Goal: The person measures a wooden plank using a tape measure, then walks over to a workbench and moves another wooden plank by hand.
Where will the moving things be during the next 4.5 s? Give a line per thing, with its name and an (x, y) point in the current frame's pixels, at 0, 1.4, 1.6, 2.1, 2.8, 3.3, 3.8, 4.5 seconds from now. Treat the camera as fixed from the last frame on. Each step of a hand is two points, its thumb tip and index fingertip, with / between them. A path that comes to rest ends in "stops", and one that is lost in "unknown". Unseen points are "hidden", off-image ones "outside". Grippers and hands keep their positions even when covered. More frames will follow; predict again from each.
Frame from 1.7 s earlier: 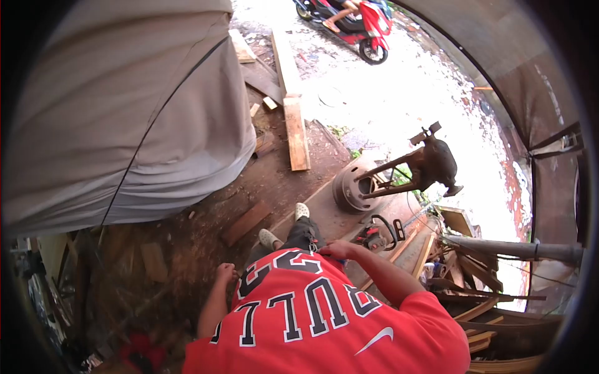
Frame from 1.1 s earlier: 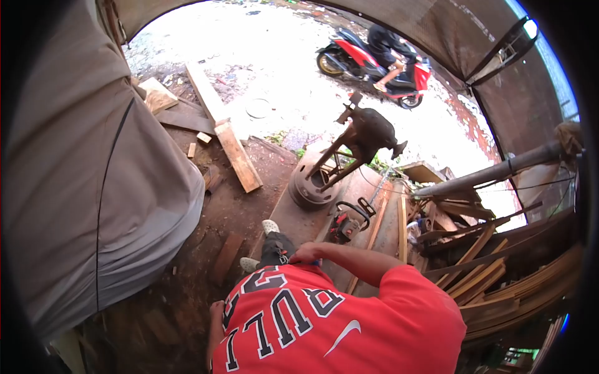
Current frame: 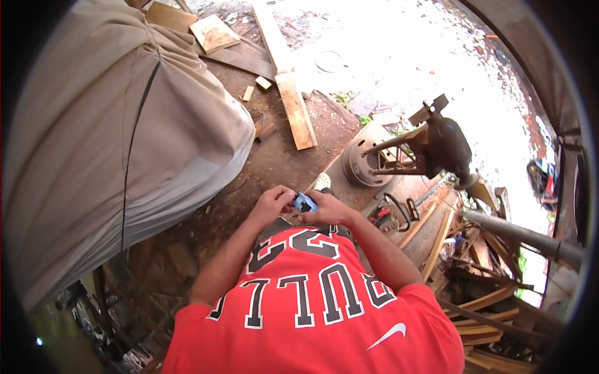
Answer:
blue tape measure: (304, 203) (290, 123) (294, 119) (315, 83) (319, 44) (324, 34) (352, 34) (338, 45)
left hand: (290, 193)/(293, 198) (228, 110)/(229, 110) (230, 121)/(230, 121) (263, 93)/(266, 96) (308, 40)/(307, 43) (263, 10)/(264, 12) (218, 4)/(220, 5) (297, 22)/(300, 24)
right hand: (303, 218)/(307, 198) (296, 132)/(292, 121) (301, 128)/(297, 119) (314, 84)/(313, 83) (320, 45)/(316, 46) (328, 46)/(325, 44) (369, 74)/(363, 73) (336, 49)/(339, 52)

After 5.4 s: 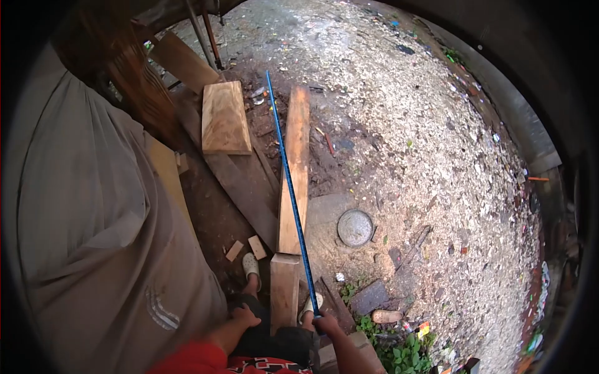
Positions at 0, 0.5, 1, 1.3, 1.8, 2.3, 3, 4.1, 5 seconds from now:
blue tape measure: (318, 323) (295, 273) (289, 274) (286, 280) (278, 279) (281, 278) (283, 270) (305, 274) (302, 302)
left hand: (259, 320)/(242, 303) (247, 304)/(232, 288) (246, 303)/(232, 288) (247, 303)/(234, 289) (247, 304)/(236, 289) stops
right hand: (314, 322)/(316, 315) (290, 266)/(291, 265) (283, 267)/(284, 269) (281, 271)/(282, 272) (275, 273)/(277, 272) (278, 272)/(281, 270) (279, 269)/(286, 265) (301, 273)/(308, 267) (300, 299)/(310, 293)

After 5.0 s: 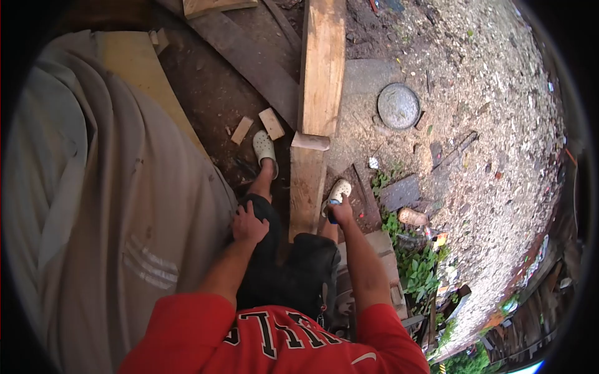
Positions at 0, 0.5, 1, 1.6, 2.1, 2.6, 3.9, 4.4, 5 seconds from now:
blue tape measure: (333, 209) (375, 262) (425, 248) (415, 265) (348, 293) hidden hidden hidden (201, 332)
left hand: (263, 220)/(248, 202) (263, 226)/(256, 222) (260, 289)/(260, 287) (272, 289)/(269, 284) (227, 285)/(229, 283) (272, 306)/(273, 304) (284, 333)/(289, 331) (250, 333)/(250, 330) (216, 346)/(221, 341)
right hand: (331, 206)/(343, 195) (372, 259)/(376, 248) (419, 244)/(419, 243) (407, 265)/(409, 256) (337, 296)/(343, 277) (351, 272)/(352, 269) (226, 299)/(227, 294) (207, 301)/(206, 295) (203, 337)/(202, 327)

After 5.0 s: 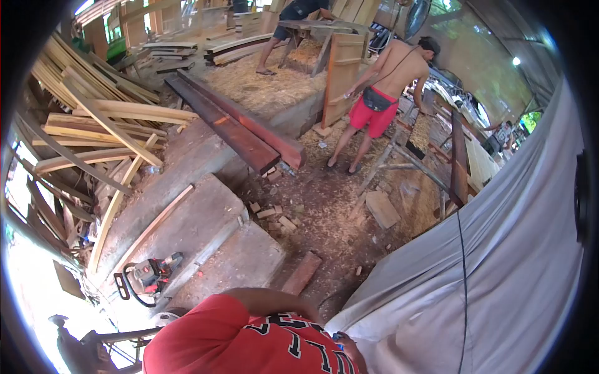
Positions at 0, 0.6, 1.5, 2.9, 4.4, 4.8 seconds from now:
right hand: (335, 339)/(336, 331) (322, 335)/(328, 329) (318, 339)/(327, 334) (314, 340)/(326, 336) (337, 322)/(342, 323) (366, 282)/(367, 279)

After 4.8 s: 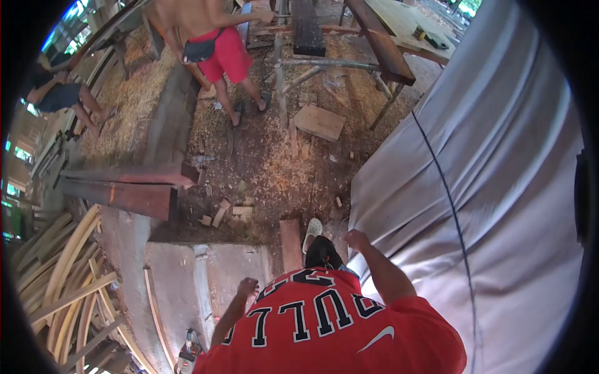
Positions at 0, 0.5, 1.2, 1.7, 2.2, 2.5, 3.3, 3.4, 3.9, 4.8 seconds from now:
long reddish-brown wooden plank: (376, 33) (376, 33) (376, 33) (376, 33) (376, 33) (376, 33) (371, 29) (371, 29) (370, 27) (388, 27)
left hand: (257, 282)/(255, 277) (294, 163)/(290, 163) (305, 43)/(299, 36) (308, 33)/(298, 30) (362, 32)/(361, 31) (383, 62)/(383, 64) (389, 62)/(386, 74) (391, 63)/(387, 74) (393, 68)/(387, 78) (423, 52)/(409, 59)
right hand: (347, 245)/(346, 240) (350, 205)/(350, 207) (354, 129)/(353, 132) (358, 126)/(358, 127) (382, 143)/(382, 145) (399, 136)/(398, 140) (412, 77)/(412, 83) (412, 73)/(416, 78) (411, 69)/(410, 78) (424, 64)/(420, 68)

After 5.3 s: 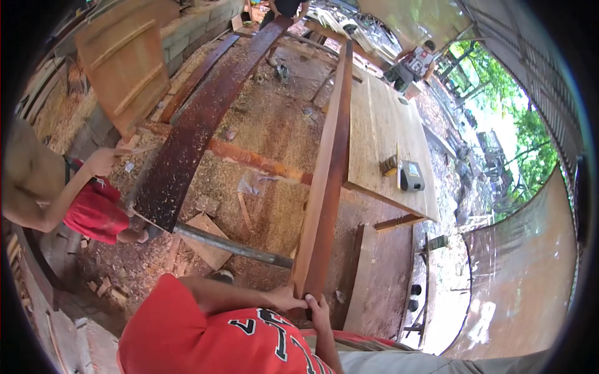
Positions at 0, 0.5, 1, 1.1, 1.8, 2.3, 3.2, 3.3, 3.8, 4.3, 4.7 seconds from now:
long reddish-brown wooden plank: (331, 168) (328, 172) (308, 174) (306, 173) (299, 169) (285, 161) (301, 165) (301, 165) (303, 158) (294, 170) (301, 168)
left hand: (306, 305)/(293, 292) (298, 304)/(299, 293) (284, 294)/(278, 283) (277, 292)/(270, 282) (257, 267)/(264, 276) (243, 263)/(261, 275) (257, 267)/(248, 274) (256, 267)/(247, 274) (259, 269)/(247, 268) (259, 269)/(247, 275) (270, 269)/(256, 276)
right hand: (309, 296)/(311, 292) (303, 294)/(311, 285) (297, 299)/(300, 296) (294, 299)/(288, 297) (283, 300)/(287, 294) (252, 302)/(270, 293) (286, 291)/(281, 286) (286, 292)/(281, 287) (310, 298)/(304, 301) (343, 296)/(341, 298) (337, 296)/(334, 296)

